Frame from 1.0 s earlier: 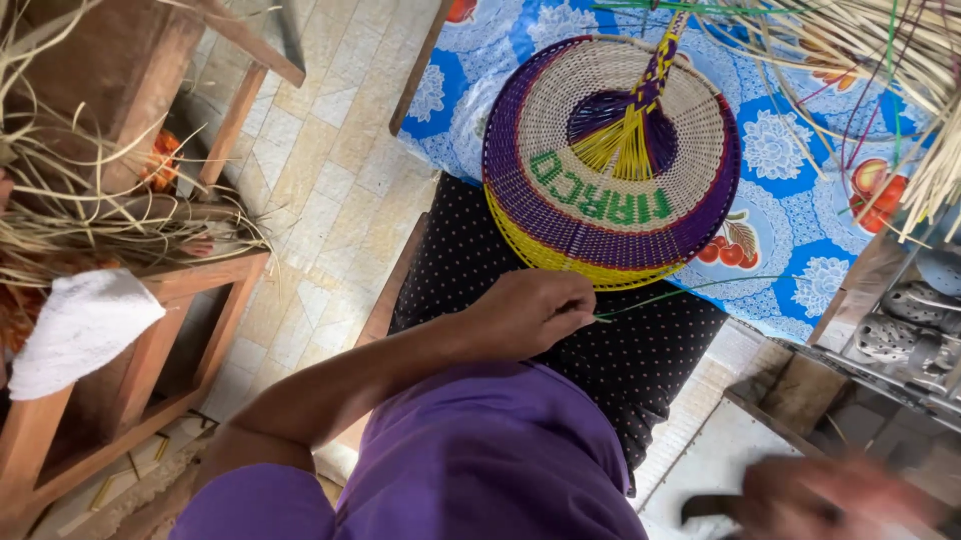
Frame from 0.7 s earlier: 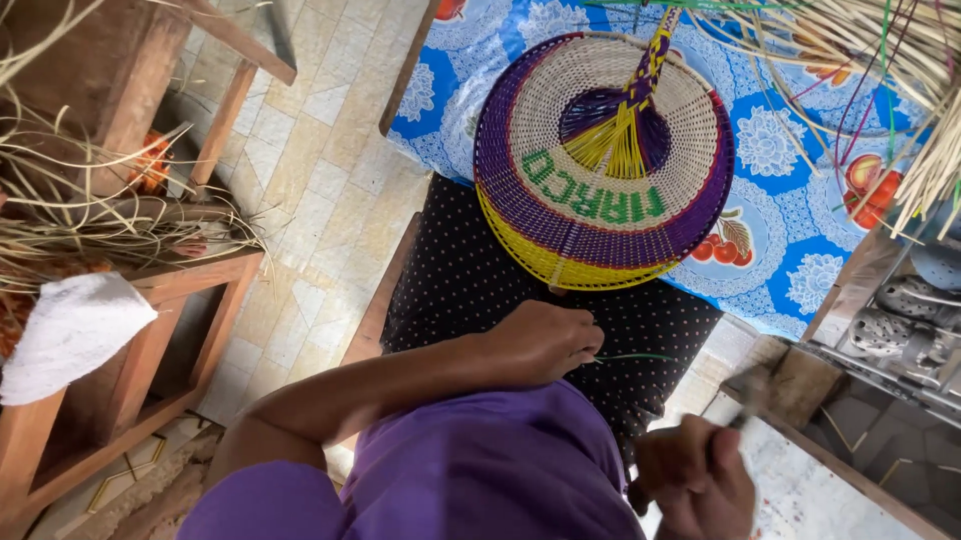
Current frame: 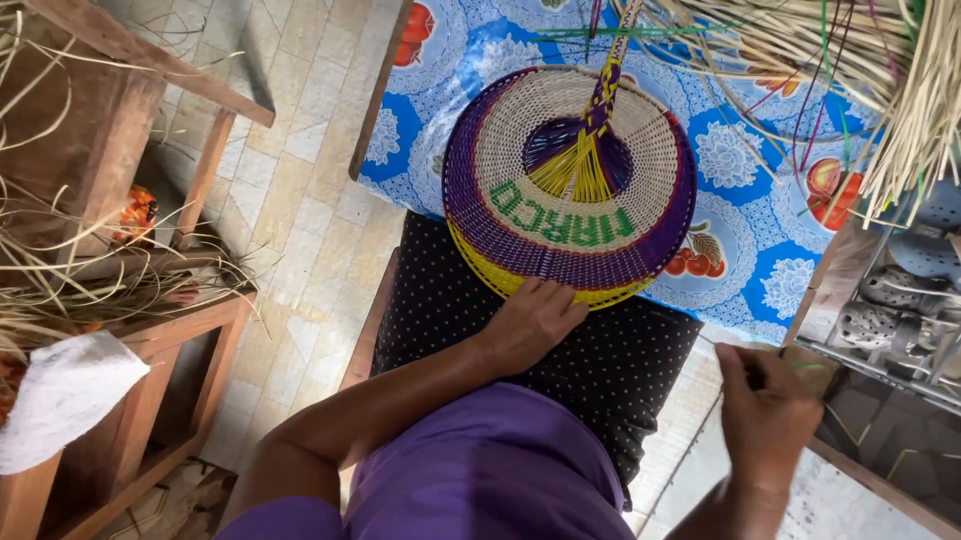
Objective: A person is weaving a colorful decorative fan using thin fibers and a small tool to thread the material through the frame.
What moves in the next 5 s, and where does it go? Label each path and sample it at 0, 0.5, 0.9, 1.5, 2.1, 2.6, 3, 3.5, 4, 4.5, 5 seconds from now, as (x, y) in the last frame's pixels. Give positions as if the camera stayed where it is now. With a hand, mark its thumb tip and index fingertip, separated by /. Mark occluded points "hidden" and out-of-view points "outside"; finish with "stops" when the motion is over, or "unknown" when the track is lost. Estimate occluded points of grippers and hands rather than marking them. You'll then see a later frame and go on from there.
round woven fan with MARCO lettering: (569, 187) (505, 218) (568, 200) (590, 164) (621, 176) (628, 172) (632, 171) (629, 225) (632, 222) (634, 217) (615, 178)
small pointed weaving tool: (758, 370) (790, 332) (760, 289) (730, 224) (675, 217) (676, 226) (787, 248) (739, 249) (687, 251) (704, 245) (707, 243)
thin green fiber strand: (709, 342) (723, 319) (691, 285) (669, 225) (629, 228) (621, 232) (794, 143) (701, 389) (626, 256) (644, 250) (648, 256)
left hand: (569, 308)/(574, 313) (439, 316)/(448, 318) (464, 222)/(473, 214) (508, 202)/(500, 195) (533, 216)/(537, 210) (546, 231)/(561, 228) (538, 193)/(535, 177) (550, 191)/(556, 186) (557, 219)/(551, 231) (540, 290)/(537, 247) (564, 272)/(542, 287)
right hand: (718, 349)/(725, 349) (752, 338)/(759, 345) (721, 300)/(722, 308) (690, 228)/(690, 246) (649, 227)/(651, 245) (645, 229)/(661, 249) (770, 242)/(778, 259) (729, 330)/(721, 336) (654, 258)/(665, 277) (673, 255)/(683, 270) (674, 258)/(686, 278)

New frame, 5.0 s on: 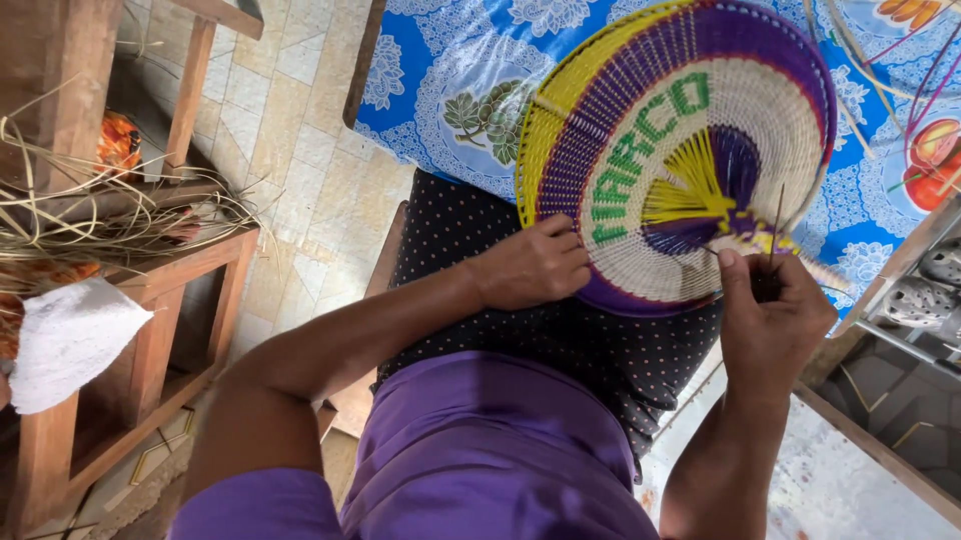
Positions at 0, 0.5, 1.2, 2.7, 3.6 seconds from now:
round woven fan with MARCO lettering: (676, 158) (679, 133) stops
small pointed weaving tool: (775, 235) (788, 227) (747, 202) stops
thin green fiber strand: (697, 245) (709, 231) (690, 219) (689, 219) (682, 218)
left hand: (593, 261)/(565, 276) (639, 265)/(618, 258) (603, 211)/(627, 207) (603, 211)/(627, 208) (610, 215)/(630, 205)
right hand: (730, 251)/(740, 275) (742, 235)/(756, 263) (714, 220)/(735, 246) (708, 218)/(725, 242) (699, 217)/(721, 234)

